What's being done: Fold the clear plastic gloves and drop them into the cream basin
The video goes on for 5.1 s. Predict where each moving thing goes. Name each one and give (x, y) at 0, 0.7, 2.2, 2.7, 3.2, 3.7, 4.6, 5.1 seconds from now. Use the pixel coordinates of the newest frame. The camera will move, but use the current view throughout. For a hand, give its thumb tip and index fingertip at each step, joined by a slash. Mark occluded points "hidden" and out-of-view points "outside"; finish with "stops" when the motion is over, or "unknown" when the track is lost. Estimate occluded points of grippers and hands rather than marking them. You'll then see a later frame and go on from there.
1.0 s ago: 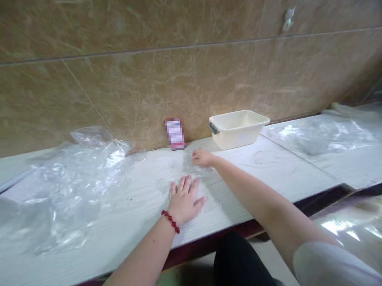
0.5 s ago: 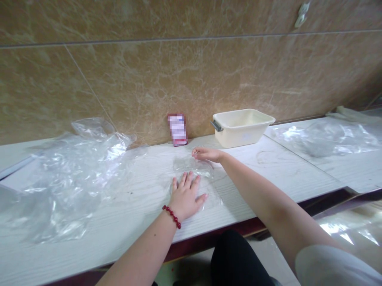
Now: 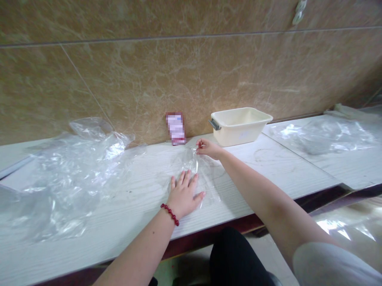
clear plastic glove: (196, 175) (196, 175) (195, 180) (193, 180) (184, 178) (181, 184) (186, 182) (184, 181)
right hand: (197, 152)/(197, 146) (195, 150)/(196, 144) (194, 159)/(194, 157) (189, 163)/(196, 154) (186, 163)/(188, 152) (182, 170)/(183, 159) (180, 172)/(183, 160) (180, 169)/(181, 156)

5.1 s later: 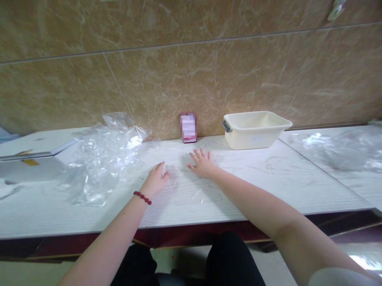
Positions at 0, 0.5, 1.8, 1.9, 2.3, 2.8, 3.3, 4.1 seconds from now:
clear plastic glove: (190, 176) (187, 177) (191, 178) (191, 178) (194, 177) (197, 175) (201, 173) (203, 176)
left hand: (169, 171)/(165, 162) (169, 165)/(169, 167) (180, 174)/(182, 169) (181, 178)/(183, 171) (180, 182)/(182, 170) unknown
right hand: (187, 165)/(190, 153) (185, 172)/(182, 172) (194, 166)/(189, 168) (192, 171)/(188, 169) (200, 170)/(197, 166) (221, 158)/(224, 157) (212, 154)/(212, 153) (215, 165)/(213, 162)

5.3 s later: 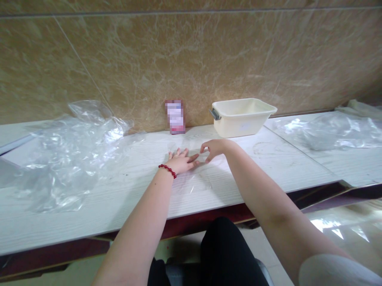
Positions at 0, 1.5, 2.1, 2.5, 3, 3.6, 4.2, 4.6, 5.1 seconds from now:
clear plastic glove: (193, 168) (184, 168) (181, 175) (181, 180) (185, 191) (183, 181) (184, 174) (184, 172) (184, 171)
left hand: (199, 163)/(197, 155) (168, 191)/(171, 183) (173, 204)/(176, 181) (170, 196)/(176, 195) (165, 215)/(174, 208) (161, 187)/(166, 184) (171, 169)/(171, 171) (170, 166)/(166, 164) (168, 164)/(163, 157)
right hand: (208, 164)/(201, 153) (202, 153)/(198, 152) (198, 186)/(197, 185) (209, 210)/(198, 191) (210, 202)/(193, 195) (201, 179)/(198, 183) (198, 167)/(201, 166) (199, 165)/(200, 162) (201, 162)/(202, 154)

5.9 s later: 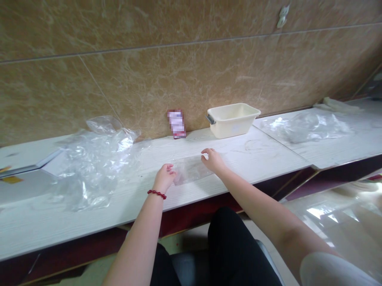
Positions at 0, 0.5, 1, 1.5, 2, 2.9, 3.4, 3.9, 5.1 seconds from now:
clear plastic glove: (190, 169) (189, 170) (190, 169) (191, 169) (195, 171) (165, 170) (164, 171) (166, 169) (163, 164)
left hand: (176, 172)/(173, 167) (185, 168)/(188, 163) (190, 174)/(188, 165) (184, 178)/(178, 167) (200, 185)/(195, 172) (156, 166)/(159, 161) (153, 167)/(155, 161) (151, 169)/(153, 162) (152, 171)/(152, 161)
right hand: (203, 157)/(201, 154) (192, 169)/(189, 162) (193, 169)/(192, 160) (210, 167)/(208, 159) (213, 175)/(212, 178) (173, 162)/(170, 164) (173, 161)/(170, 161) (177, 159)/(175, 159) (174, 166)/(173, 156)

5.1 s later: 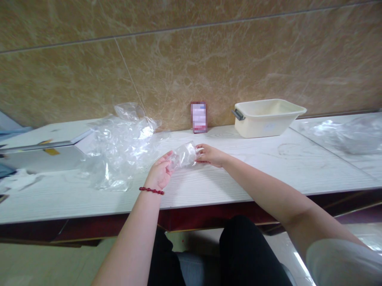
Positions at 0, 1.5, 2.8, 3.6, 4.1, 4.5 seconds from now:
clear plastic glove: (183, 156) (184, 158) (196, 160) (197, 155) (195, 151) (195, 157)
left hand: (172, 162)/(173, 152) (173, 166)/(175, 154) (185, 164)/(182, 153) (204, 172)/(215, 162) (193, 158)/(182, 146) (188, 158)/(186, 148)
right hand: (195, 160)/(195, 149) (196, 147)/(197, 155) (200, 146)/(202, 150) (198, 151)/(199, 152) (198, 149)/(194, 147) (196, 153)/(194, 154)

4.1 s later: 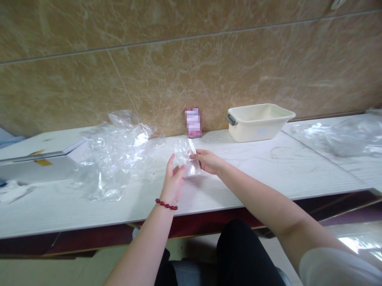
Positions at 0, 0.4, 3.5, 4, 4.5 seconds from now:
left hand: (186, 166)/(175, 154) (181, 165)/(179, 155) (191, 172)/(189, 160) (191, 172)/(191, 162) (191, 174)/(193, 165)

